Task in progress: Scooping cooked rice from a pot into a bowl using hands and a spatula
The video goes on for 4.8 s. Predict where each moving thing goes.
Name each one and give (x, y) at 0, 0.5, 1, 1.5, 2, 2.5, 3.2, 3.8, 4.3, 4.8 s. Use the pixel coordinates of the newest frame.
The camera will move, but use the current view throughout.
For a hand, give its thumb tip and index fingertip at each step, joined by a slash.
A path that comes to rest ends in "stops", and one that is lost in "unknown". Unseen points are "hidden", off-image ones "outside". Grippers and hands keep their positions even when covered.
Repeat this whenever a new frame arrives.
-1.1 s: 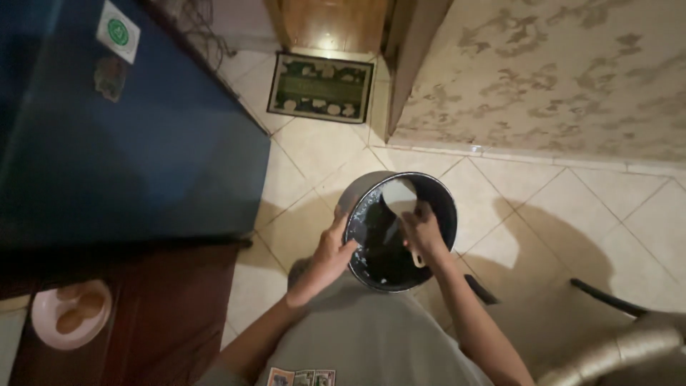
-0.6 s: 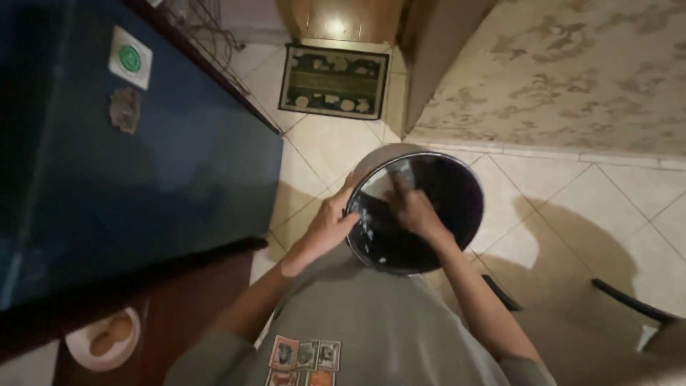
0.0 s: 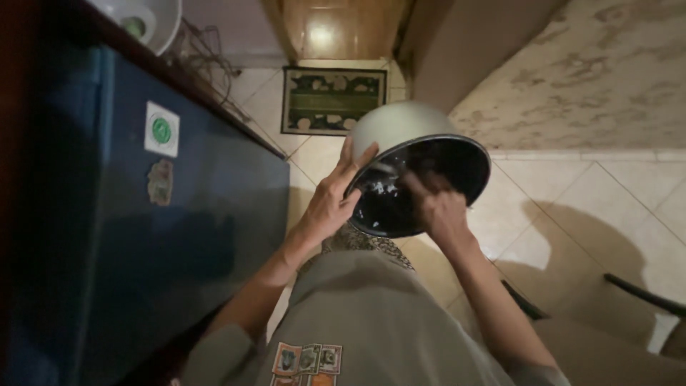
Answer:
silver rice cooker pot with black interior: (416, 172) (513, 235) outside outside outside outside outside outside outside outside
cream plastic rice spatula: (413, 186) (515, 249) outside outside outside outside outside outside outside outside
left hand: (358, 187)/(377, 150) (435, 221)/(481, 200) outside outside outside outside outside outside outside outside
right hand: (412, 189)/(399, 170) (505, 245)/(502, 214) outside outside outside outside outside outside outside outside

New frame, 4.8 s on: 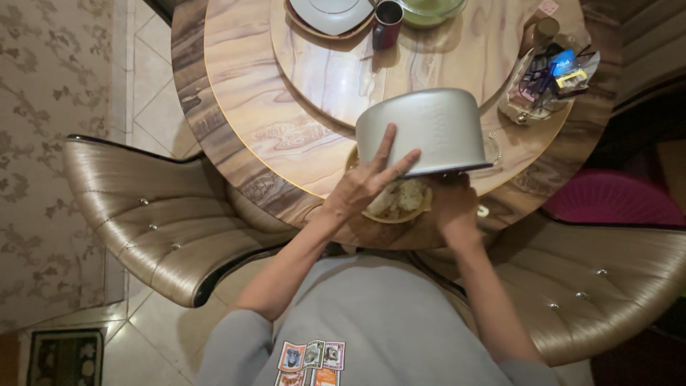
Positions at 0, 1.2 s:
silver rice cooker pot with black interior: (422, 133) (321, 137)
cream plastic rice spatula: (465, 197) (414, 171)
left hand: (391, 168)/(418, 156) (280, 179)/(259, 145)
right hand: (436, 188)/(430, 181) (422, 185)/(423, 167)

